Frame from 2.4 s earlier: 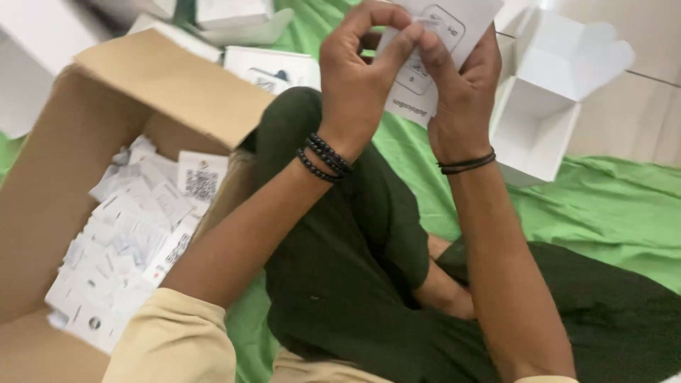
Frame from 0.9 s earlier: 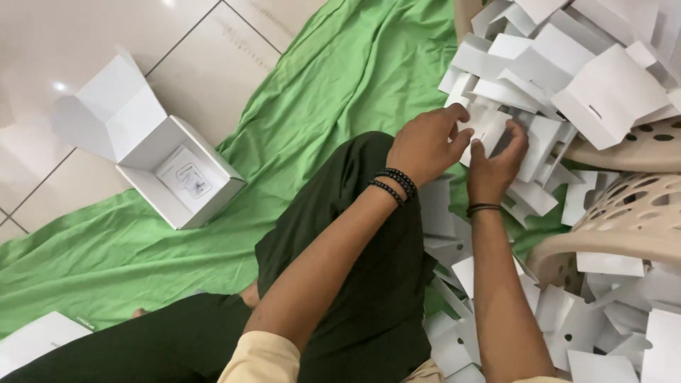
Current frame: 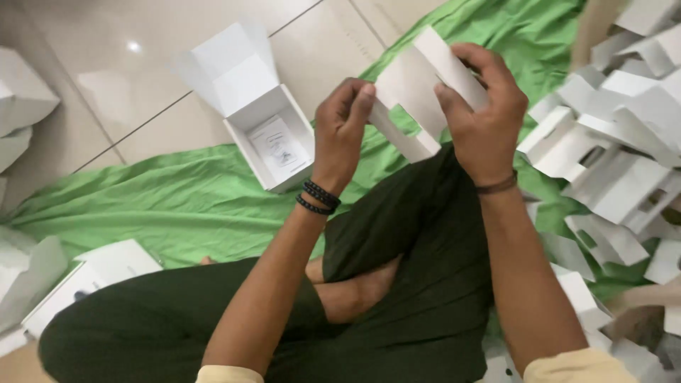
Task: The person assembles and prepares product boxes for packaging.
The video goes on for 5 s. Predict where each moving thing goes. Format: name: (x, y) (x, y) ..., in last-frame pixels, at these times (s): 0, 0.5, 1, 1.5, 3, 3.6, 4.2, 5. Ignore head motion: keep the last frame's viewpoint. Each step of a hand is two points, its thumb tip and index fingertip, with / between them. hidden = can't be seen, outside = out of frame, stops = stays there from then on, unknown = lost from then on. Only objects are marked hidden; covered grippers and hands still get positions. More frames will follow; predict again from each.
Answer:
white slotted cardboard insert: (424, 94) (262, 145) (258, 141) (273, 140) (273, 140) (273, 140) hidden hidden
white folded insert with round holes: hidden hidden hidden hidden (632, 299) (207, 221) (199, 168) (204, 161)
left hand: (369, 90)/(378, 95) (251, 163)/(224, 151) (249, 154)/(221, 142) (505, 185)/(537, 136) (513, 281)/(552, 152) (236, 195)/(229, 137) (237, 180)/(204, 134) (246, 181)/(216, 150)
right hand: (441, 88)/(456, 55) (249, 127)/(226, 114) (264, 124)/(254, 118) (497, 189)/(505, 169) (522, 288)/(548, 182) (273, 174)/(270, 113) (270, 116)/(248, 102) (272, 155)/(260, 93)

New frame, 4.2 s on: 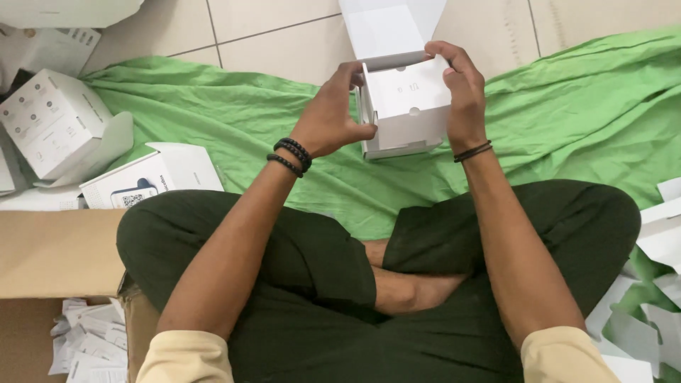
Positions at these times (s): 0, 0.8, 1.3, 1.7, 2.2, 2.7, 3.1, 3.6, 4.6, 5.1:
white product box with hinged lid: (400, 96) (400, 96) (400, 96) (387, 84) (389, 80) (385, 110) (399, 73) (408, 56) (388, 13) outside
white folded insert with round holes: (406, 102) (391, 96) (386, 90) (386, 90) (386, 90) hidden hidden hidden hidden hidden
left hand: (373, 127)/(362, 66) (370, 130)/(361, 87) (372, 78)/(347, 43) (318, 18)/(344, 31) (313, 16)/(337, 42) (363, 92)/(334, 63) (343, 53)/(356, 72) (360, 43)/(364, 44) (361, 102)/(346, 61) (345, 121)/(340, 100)
right hand: (449, 76)/(428, 51) (407, 115)/(437, 47) (412, 97)/(443, 42) outside/(416, 9) (437, 35)/(430, 25) (420, 89)/(431, 65) (465, 58)/(444, 62) (483, 43)/(452, 25) (409, 89)/(415, 62) (396, 43)/(414, 37)

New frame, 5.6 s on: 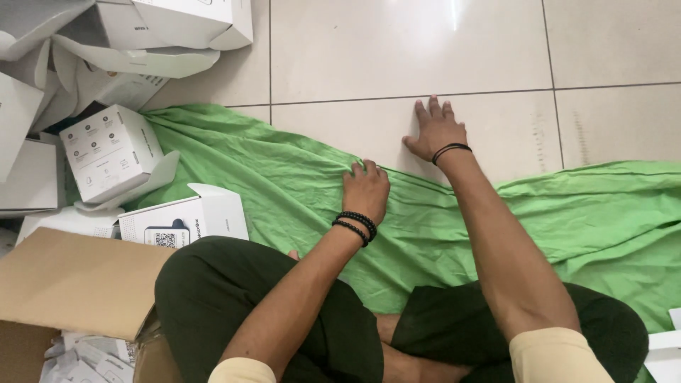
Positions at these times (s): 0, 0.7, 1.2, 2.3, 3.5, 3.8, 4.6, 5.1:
white product box with hinged lid: hidden hidden hidden (440, 174) (416, 191) (419, 194) (435, 200) (435, 200)
white folded insert with round holes: hidden hidden hidden (449, 168) (411, 196) (408, 191) (523, 185) (571, 188)
white slotted cardboard insert: hidden hidden hidden hidden hidden hidden (415, 198) (425, 184)
left hand: (375, 187)/(374, 168) outside unknown
right hand: (405, 141)/(420, 100) (410, 157)/(430, 120) (409, 166)/(429, 127) (488, 178)/(505, 160) (419, 217)/(426, 174) (420, 220)/(421, 172) (509, 211)/(522, 174) (559, 215)/(552, 155)

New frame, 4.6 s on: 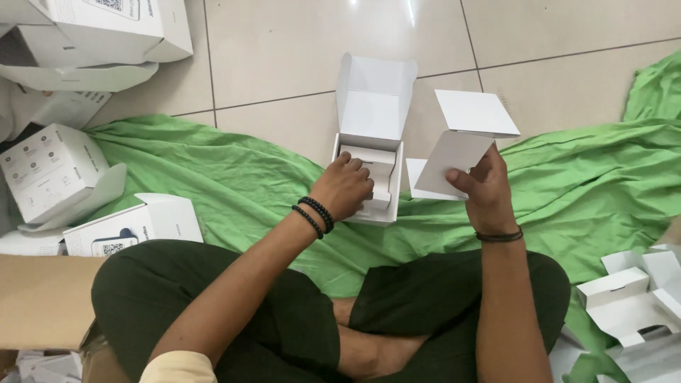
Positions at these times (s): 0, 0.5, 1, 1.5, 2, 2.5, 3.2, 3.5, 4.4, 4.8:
white product box with hinged lid: (369, 168) (369, 168) (369, 168) (369, 168) (369, 168) (369, 168) (381, 149) (388, 160) (390, 149) (389, 159)
white folded insert with round holes: (460, 147) (495, 139) (460, 142) (372, 172) (367, 179) (377, 162) (377, 162) (377, 162) (377, 162) hidden
white slotted cardboard insert: (370, 179) (372, 161) (366, 184) hidden hidden hidden hidden hidden hidden hidden
left hand: (363, 198)/(361, 188) (358, 162)/(356, 159) (351, 166)/(350, 163) (354, 186)/(350, 133) (344, 199)/(344, 149) (350, 174)/(354, 138) (309, 80)/(338, 104) (329, 95)/(344, 118) (344, 105)/(356, 101) (352, 125)/(357, 116)
right hand: (450, 173)/(460, 138) (486, 165)/(480, 114) (442, 175)/(454, 133) (383, 198)/(380, 152) (380, 204)/(369, 169) (391, 208)/(401, 144) (439, 95)/(425, 94) (441, 113)/(428, 110) (413, 155)/(429, 116) (422, 165)/(429, 125)

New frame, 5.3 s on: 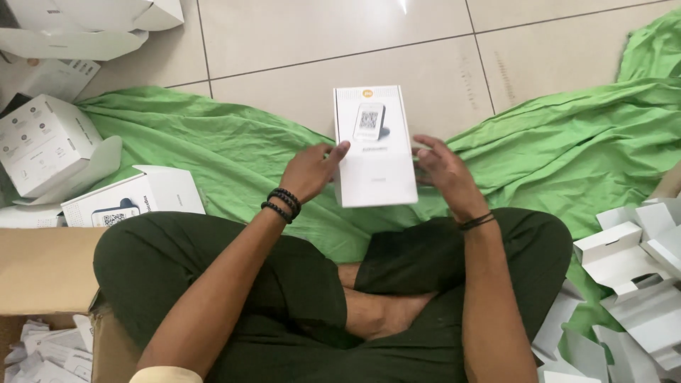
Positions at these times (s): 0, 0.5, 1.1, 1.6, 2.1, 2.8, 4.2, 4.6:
white product box with hinged lid: (373, 144) (389, 114) (386, 140) (398, 140) (395, 92) hidden hidden hidden
white product box with hinged lid: (49, 147) (49, 147) (49, 147) (49, 147) (49, 147) (49, 147) (80, 159) (111, 128)
left hand: (347, 144)/(334, 163) (351, 125)/(345, 115) (372, 143)/(354, 95) (385, 135)/(367, 100) (356, 155)/(346, 122) (351, 176)/(352, 162) (113, 191)/(115, 193) (124, 90)/(122, 91)
right hand: (422, 153)/(415, 140) (439, 143)/(433, 120) (413, 152)/(434, 109) (423, 121)/(433, 109) (406, 156)/(407, 131) (354, 133)/(363, 82) (213, 187)/(202, 158) (289, 149)/(286, 123)

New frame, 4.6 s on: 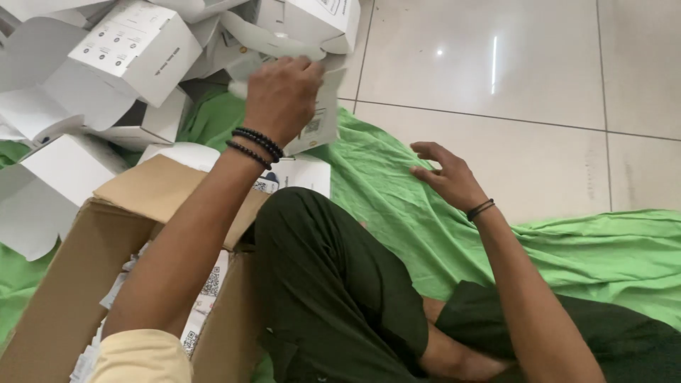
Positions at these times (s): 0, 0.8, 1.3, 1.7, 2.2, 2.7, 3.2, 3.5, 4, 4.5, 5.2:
white product box with hinged lid: (298, 104) (466, 197) (483, 164) (485, 158) stops
white leaflet with QR device drawing: hidden hidden hidden hidden hidden hidden hidden hidden (124, 287) (144, 253) (146, 224)
white booklet with Jio logo: hidden hidden hidden hidden hidden hidden hidden hidden hidden (149, 313) (118, 290)
left hand: (318, 80)/(315, 80) (372, 110)/(390, 96) (425, 182)/(439, 156) (433, 205)/(457, 174) (427, 201)/(453, 168) (400, 174)/(407, 141) (167, 312)/(149, 284) (166, 328)/(156, 303) (98, 323)/(93, 325) (144, 320)/(129, 305) (91, 299)/(88, 291)
right hand: (412, 169)/(414, 146) (513, 201)/(524, 183) (502, 201)/(519, 180) (507, 196)/(525, 177) (493, 200)/(506, 184) (415, 186)/(431, 155) (149, 297)/(134, 275) (189, 299)/(175, 277) (145, 281)/(143, 245) (161, 260)/(166, 247) (167, 236)/(163, 223)

